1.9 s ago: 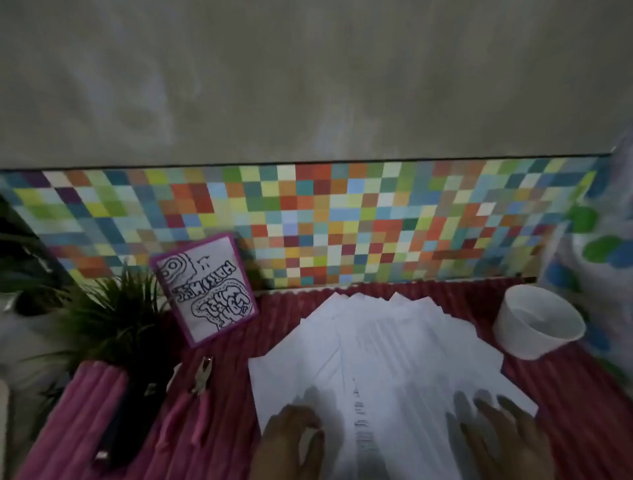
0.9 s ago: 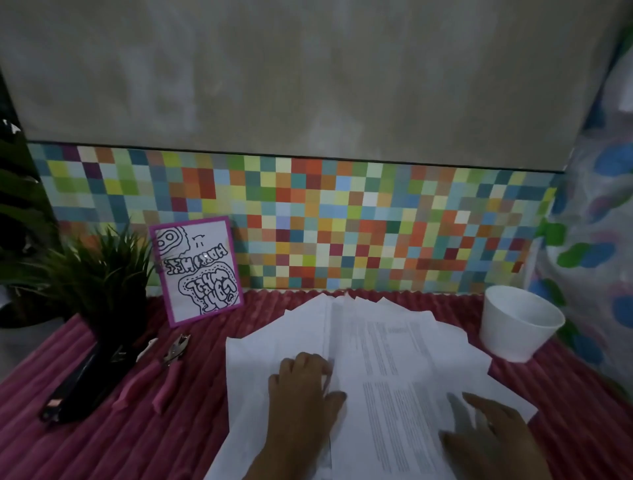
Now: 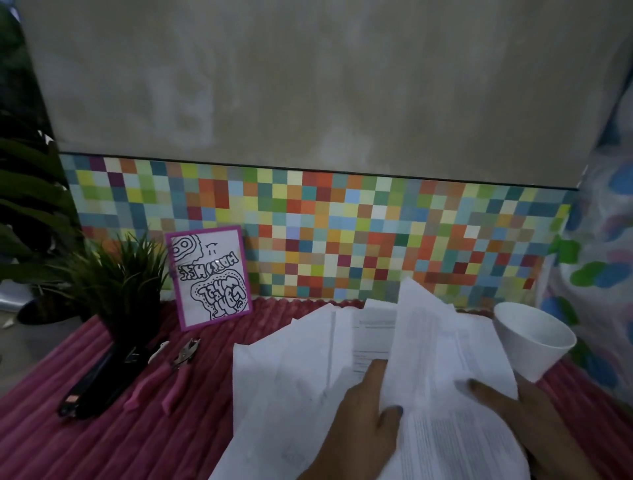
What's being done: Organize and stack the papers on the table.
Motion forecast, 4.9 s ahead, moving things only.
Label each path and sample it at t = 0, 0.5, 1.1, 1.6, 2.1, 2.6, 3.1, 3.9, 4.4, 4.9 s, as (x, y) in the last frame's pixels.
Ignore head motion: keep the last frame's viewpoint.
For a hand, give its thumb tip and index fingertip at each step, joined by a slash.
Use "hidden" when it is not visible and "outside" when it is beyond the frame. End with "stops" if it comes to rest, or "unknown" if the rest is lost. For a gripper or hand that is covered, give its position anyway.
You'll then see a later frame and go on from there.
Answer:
stack of white printed papers: (450, 391) (463, 383) (420, 387) (495, 369) (439, 380) (411, 336) (398, 303) (441, 333) (564, 340) (431, 387)
left hand: (414, 398)/(398, 342) (375, 348)/(353, 351) (364, 344)/(352, 331) (362, 312)/(372, 335) (351, 339)/(339, 329) (372, 312)/(371, 288) (339, 291)/(351, 274) (375, 326)/(364, 295) (381, 383)/(350, 345) (391, 330)/(378, 318)
right hand: (462, 384)/(468, 361) (501, 392)/(497, 370) (462, 383)/(457, 347) (533, 381)/(507, 353) (475, 396)/(468, 377) (451, 345)/(448, 317) (452, 343)/(471, 276) (465, 365)/(479, 325) (597, 366)/(603, 360) (453, 412)/(450, 388)

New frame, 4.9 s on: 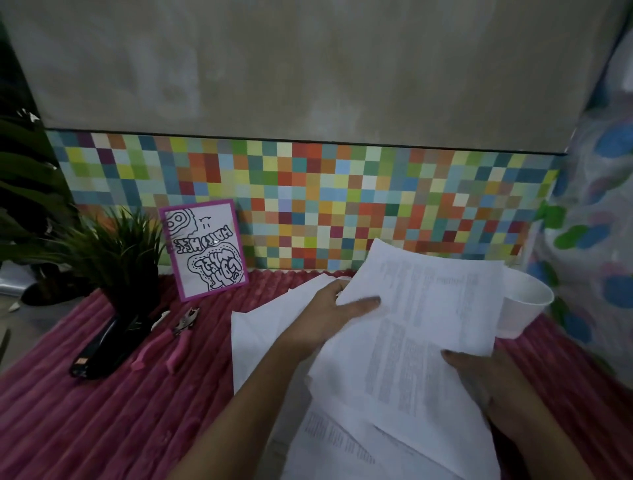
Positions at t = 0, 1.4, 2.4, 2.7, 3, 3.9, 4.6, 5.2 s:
stack of white printed papers: (415, 341) (419, 317) (387, 278) (394, 280) (415, 287) (378, 346) (450, 321) (394, 362)
left hand: (377, 290)/(366, 281) (367, 306)/(357, 279) (336, 268)/(317, 250) (336, 277)/(321, 258) (333, 289)/(334, 293) (340, 308)/(330, 281) (335, 331)/(298, 311) (318, 338)/(274, 318)
right hand: (435, 361)/(434, 342) (463, 351)/(466, 331) (437, 290)/(441, 263) (443, 299)/(446, 273) (464, 306)/(466, 288) (421, 349)/(419, 333) (480, 345)/(481, 332) (430, 346)/(428, 332)

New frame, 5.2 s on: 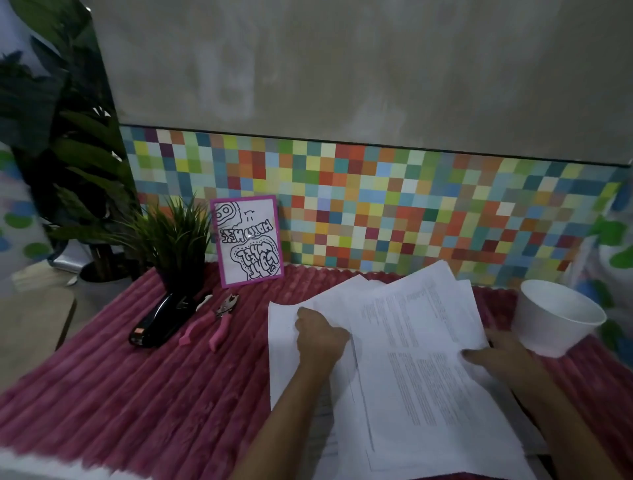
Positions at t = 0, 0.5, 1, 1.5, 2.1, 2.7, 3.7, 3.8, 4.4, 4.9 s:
stack of white printed papers: (425, 366) (436, 344) (424, 343) (426, 329) (419, 219) (390, 271) (367, 366) (365, 361) (397, 272) (388, 284)
left hand: (349, 334)/(307, 311) (386, 329)/(359, 308) (353, 329)/(302, 313) (375, 320)/(370, 306) (368, 228)/(330, 194) (345, 255)/(333, 241) (320, 320)/(302, 322) (322, 331)/(306, 313) (341, 253)/(316, 219) (344, 287)/(338, 273)
right hand: (464, 355)/(462, 341) (469, 349)/(463, 324) (449, 362)/(450, 338) (453, 352)/(451, 327) (452, 267)/(470, 236) (433, 278)/(428, 259) (409, 370)/(398, 354) (404, 367)/(394, 345) (436, 302)/(437, 282) (417, 326)/(416, 307)

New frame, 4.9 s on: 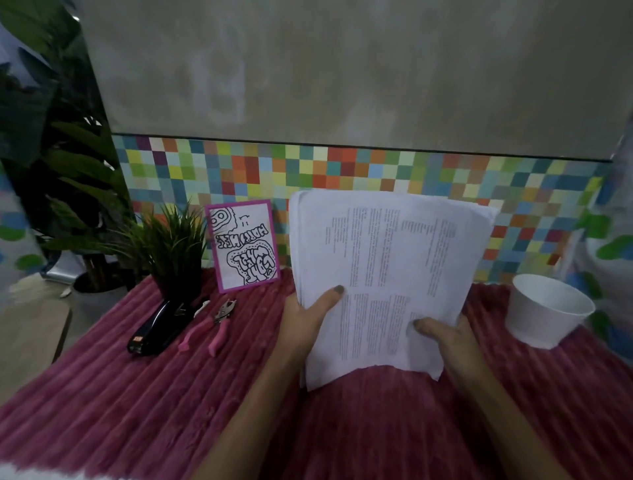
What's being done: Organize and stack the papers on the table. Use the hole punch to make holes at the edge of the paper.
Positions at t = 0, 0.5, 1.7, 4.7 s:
stack of white printed papers: (384, 282) (385, 287) (299, 331) (364, 398)
pink-handled hole punch: (215, 323) (215, 323) (223, 309) (464, 383)
left hand: (340, 287)/(334, 273) (320, 288)/(319, 271) (214, 314)/(206, 316) (309, 313)/(317, 302)
right hand: (414, 323)/(411, 304) (438, 332)/(433, 323) (344, 380)/(333, 350) (443, 351)/(442, 365)

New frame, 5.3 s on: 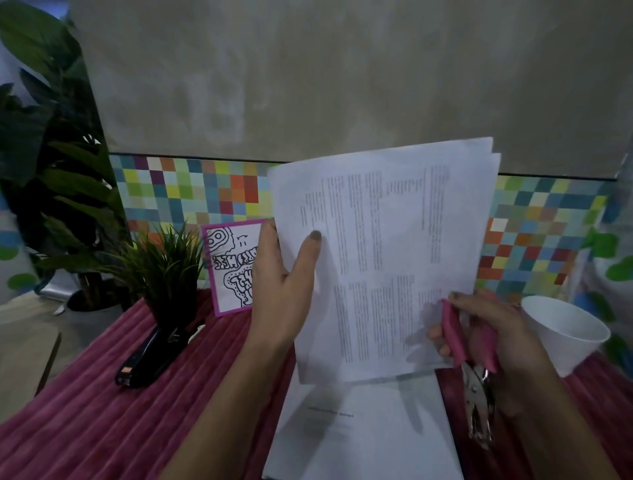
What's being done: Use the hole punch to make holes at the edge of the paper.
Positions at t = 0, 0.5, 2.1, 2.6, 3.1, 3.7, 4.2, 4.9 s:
few printed paper sheets: (381, 267) (381, 301) hidden hidden hidden (436, 364) (427, 379) (411, 388)
pink-handled hole punch: (473, 366) (458, 386) hidden hidden hidden (421, 168) (389, 212) (371, 237)
left hand: (313, 234)/(304, 211) (330, 260)/(328, 242) unknown
right hand: (445, 298)/(444, 303) (444, 334)/(438, 333) unknown

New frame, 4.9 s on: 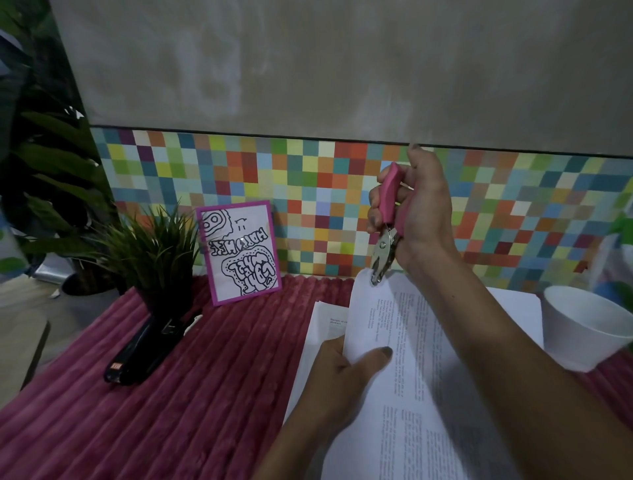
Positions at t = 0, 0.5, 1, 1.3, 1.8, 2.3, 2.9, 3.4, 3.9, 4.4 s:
few printed paper sheets: (430, 391) (425, 395) (423, 402) (422, 404) (416, 406) (415, 411) (412, 413) (400, 408) (406, 423) (411, 412)
pink-handled hole punch: (390, 223) (392, 237) (400, 241) (399, 242) (402, 248) (400, 250) (395, 252) (390, 260) (396, 265) (379, 263)
left hand: (384, 352)/(393, 345) (380, 355)/(387, 348) (380, 363)/(389, 353) (373, 360)/(379, 354) (375, 361)/(380, 342) (356, 330)/(374, 357) (361, 334)/(382, 353) (349, 334)/(366, 361) (359, 344)/(371, 329) (368, 323)/(375, 320)
right hand: (409, 149)/(380, 181) (398, 168)/(378, 197) (409, 187)/(381, 199) (402, 189)/(377, 199) (410, 197)/(390, 205) (406, 202)/(389, 210) (397, 209)/(375, 207) (390, 215)/(373, 209) (411, 221)/(392, 217) (390, 220)/(374, 219)

